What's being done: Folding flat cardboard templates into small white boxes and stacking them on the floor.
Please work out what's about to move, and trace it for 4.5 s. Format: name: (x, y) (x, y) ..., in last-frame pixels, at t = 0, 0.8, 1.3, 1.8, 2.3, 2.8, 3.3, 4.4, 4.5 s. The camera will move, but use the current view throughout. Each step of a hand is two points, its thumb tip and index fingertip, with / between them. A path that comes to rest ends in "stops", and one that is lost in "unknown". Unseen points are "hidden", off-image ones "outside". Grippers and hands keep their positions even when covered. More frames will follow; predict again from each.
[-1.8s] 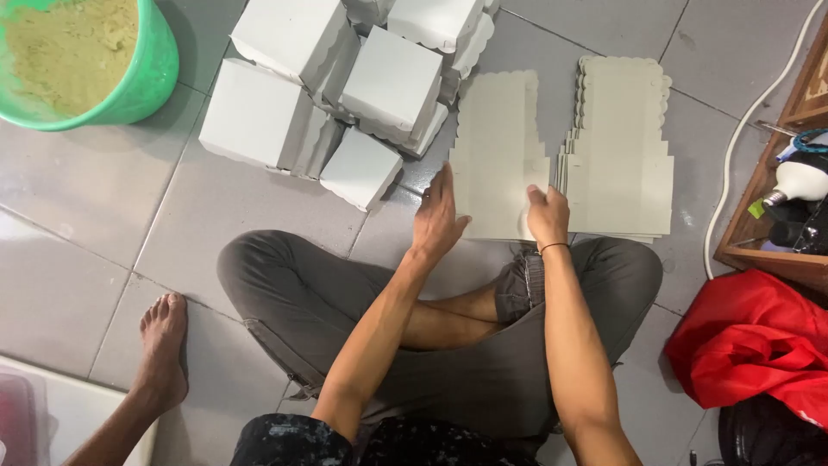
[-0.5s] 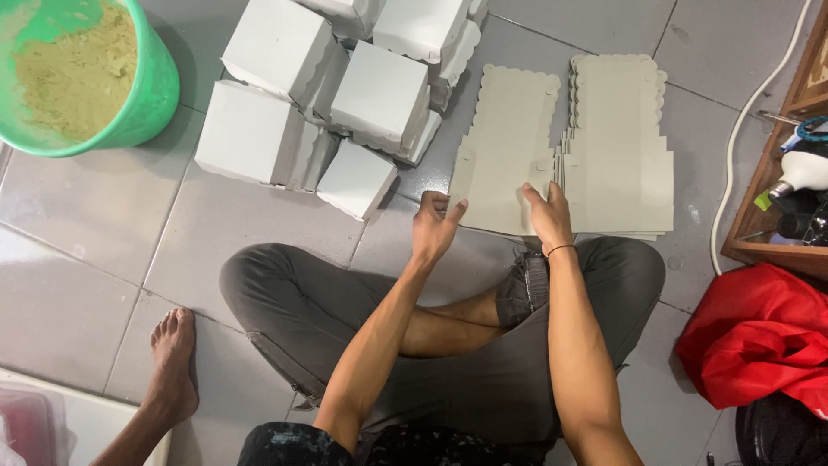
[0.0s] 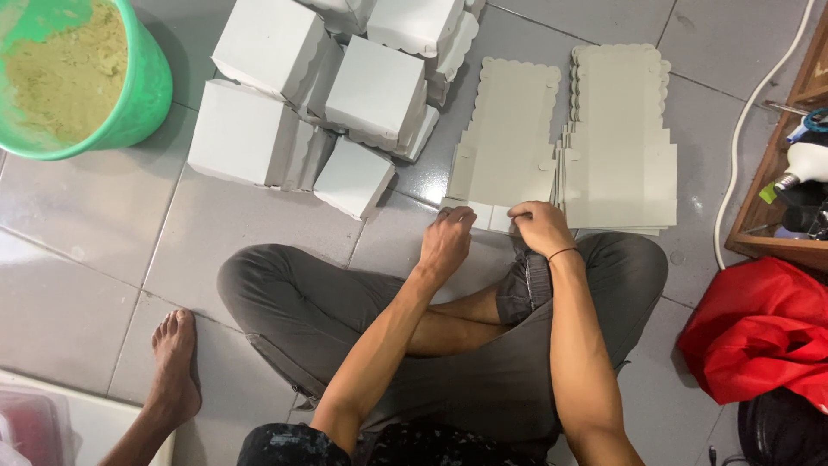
scalloped white cardboard box template: (508, 148) (514, 139) (516, 137) (514, 142) (515, 135) (511, 135) (512, 134) (499, 156) (495, 158)
left hand: (463, 233)/(472, 219) (477, 190)/(469, 206) (467, 180)/(453, 185) (470, 185)/(473, 186) (476, 185)/(476, 189) (472, 183)/(471, 186) (476, 190)/(478, 191) (454, 207)/(453, 206) (445, 207)/(446, 207)
right hand: (519, 218)/(510, 214) (510, 192)/(521, 169) (493, 195)/(491, 188) (482, 199)/(487, 189) (487, 198)/(487, 184) (485, 198)/(487, 184) (482, 201)/(485, 188) (504, 185)/(497, 179) (527, 180)/(536, 164)

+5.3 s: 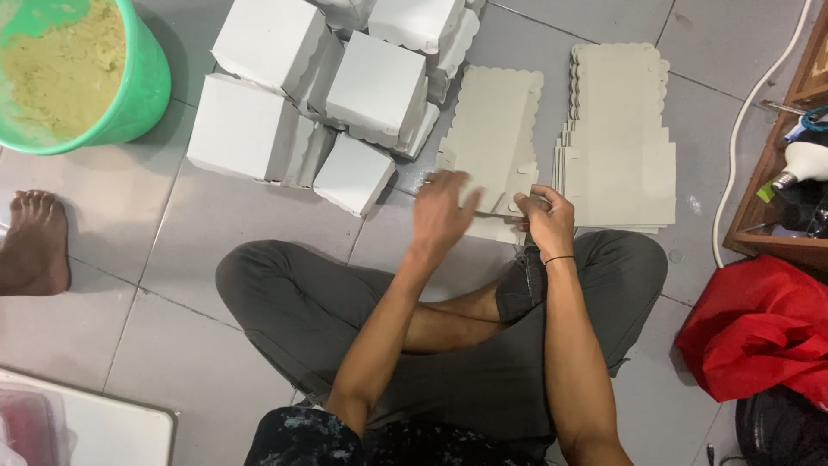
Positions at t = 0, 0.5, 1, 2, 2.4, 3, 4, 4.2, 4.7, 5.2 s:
scalloped white cardboard box template: (490, 148) (488, 146) (484, 148) (484, 145) (483, 148) (486, 153) (489, 163) (490, 165) (484, 171) (482, 175)
left hand: (477, 191)/(466, 175) (490, 214)/(490, 200) (492, 217)/(491, 201) (495, 217)/(492, 200) (483, 210)/(493, 196) (488, 214)/(496, 205) (452, 202)/(441, 163) (456, 209)/(464, 176) (458, 209)/(466, 185) (454, 212)/(459, 169)
right hand: (519, 197)/(529, 190) (499, 207)/(511, 191) (497, 209)/(506, 196) (497, 209)/(504, 196) (499, 206)/(508, 198) (505, 212)/(506, 202) (525, 203)/(547, 169) (523, 208)/(546, 173) (513, 211)/(514, 183) (512, 217)/(513, 184)

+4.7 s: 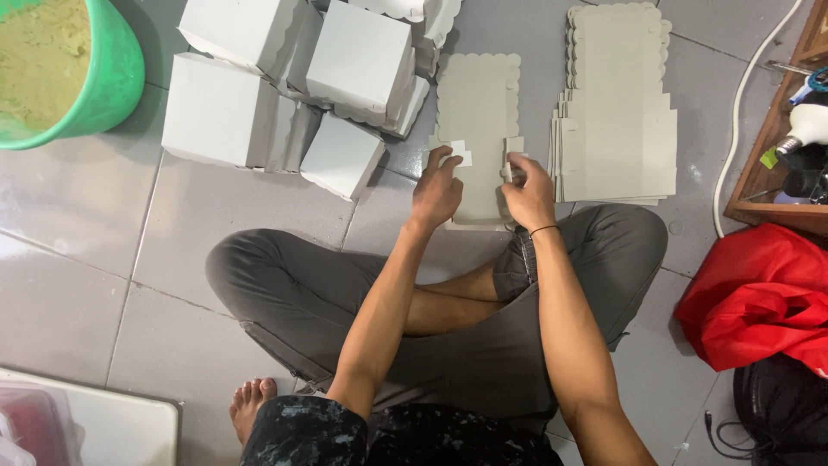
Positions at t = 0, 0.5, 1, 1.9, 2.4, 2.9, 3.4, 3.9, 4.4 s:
scalloped white cardboard box template: (477, 145) (476, 149) (495, 146) (511, 150) (509, 151) (508, 154) (507, 153) stops
left hand: (452, 186)/(459, 161) (447, 189)/(451, 143) (468, 188)/(475, 155) (465, 173)/(456, 150) (471, 173)/(460, 154) (471, 172)/(466, 161) (474, 172)/(468, 162) (475, 172)/(474, 166) (473, 173)/(467, 182)
right hand: (508, 187)/(509, 156) (507, 192)/(508, 157) (518, 167)/(544, 132) (487, 174)/(484, 159) (487, 176)/(484, 159) (487, 176)/(483, 159) (488, 175)/(484, 161) (479, 173)/(485, 161) (481, 175)/(484, 160)

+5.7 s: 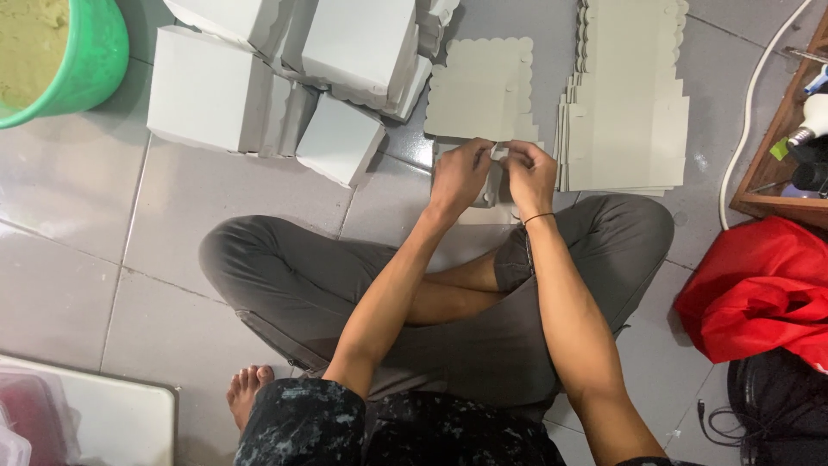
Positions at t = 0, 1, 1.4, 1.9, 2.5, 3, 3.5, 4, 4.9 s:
scalloped white cardboard box template: (474, 135) (468, 133) (470, 137) (474, 142) (482, 163) (480, 165) (474, 186) stops
left hand: (484, 154)/(490, 148) (482, 149)/(488, 148) (488, 159)/(491, 156) (489, 171)/(490, 161) (457, 141)/(445, 100) (450, 147)/(465, 109) (489, 122)/(484, 110) (494, 147)/(489, 137) (496, 157)/(493, 146)
right hand: (507, 161)/(506, 147) (497, 155)/(503, 145) (500, 160)/(505, 149) (510, 163)/(511, 156) (518, 136)/(545, 113) (520, 140)/(525, 117) (500, 145)/(491, 127) (507, 147)/(509, 133) (505, 144)/(513, 138)

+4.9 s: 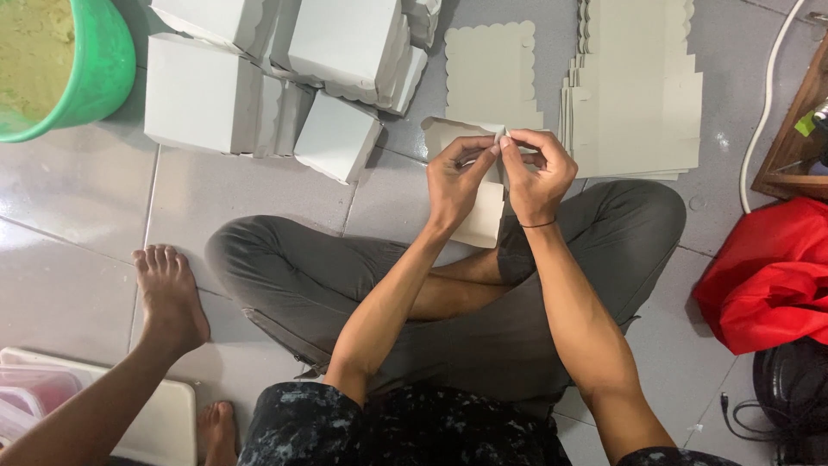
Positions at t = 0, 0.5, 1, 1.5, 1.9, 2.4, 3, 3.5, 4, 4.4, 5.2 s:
scalloped white cardboard box template: (475, 183) (475, 183) (473, 183) (472, 183) (472, 182) (473, 182) (473, 185) (470, 185) (470, 185) (471, 186) (487, 169)
left hand: (495, 151)/(492, 140) (495, 153)/(492, 142) (493, 153)/(492, 144) (482, 143)/(480, 133) (487, 147)/(484, 140) (484, 146)/(487, 140) (489, 148)/(492, 143) (483, 143)/(483, 131) (486, 148)/(486, 140) (487, 150)/(483, 145) (462, 135)/(458, 107)
right hand: (504, 137)/(511, 130) (503, 138)/(510, 135) (498, 140)/(507, 138) (497, 140)/(503, 140) (497, 142)/(500, 142) (494, 141)/(501, 140) (500, 140)/(507, 138) (497, 140)/(506, 137) (489, 147)/(502, 132) (482, 158)/(495, 132) (545, 127)/(542, 109)

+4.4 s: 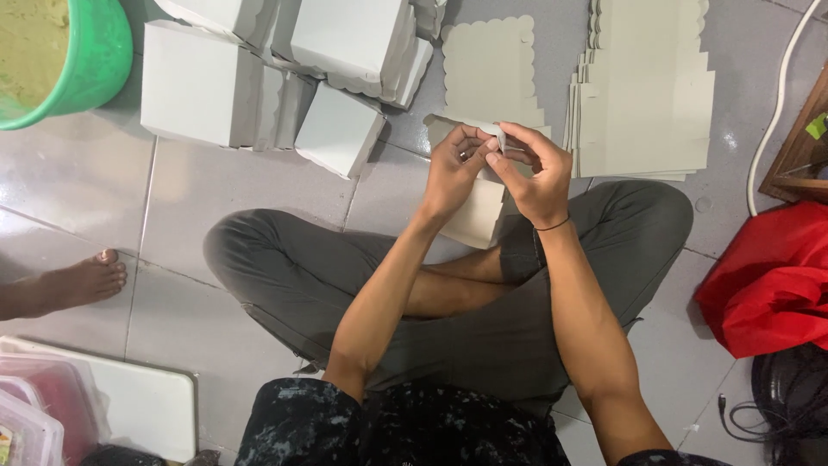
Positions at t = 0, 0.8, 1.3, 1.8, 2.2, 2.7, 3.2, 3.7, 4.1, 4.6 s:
scalloped white cardboard box template: (477, 181) (494, 164) (496, 180) (489, 180) stops
left hand: (494, 145)/(490, 139) (469, 128)/(466, 100) (490, 140)/(497, 124) (491, 136)/(485, 107) (489, 139)/(493, 123) (489, 140)/(494, 127) (486, 141)/(492, 127) (495, 143)/(495, 124) (499, 154)/(499, 128) (491, 146)/(493, 120)
right hand: (489, 153)/(503, 126) (554, 122)/(551, 103) (512, 130)/(507, 116) (498, 136)/(505, 121) (496, 137)/(503, 119) (505, 135)/(502, 122) (500, 136)/(500, 124) (504, 144)/(508, 135) (504, 141)/(508, 133) (504, 140)/(511, 126)

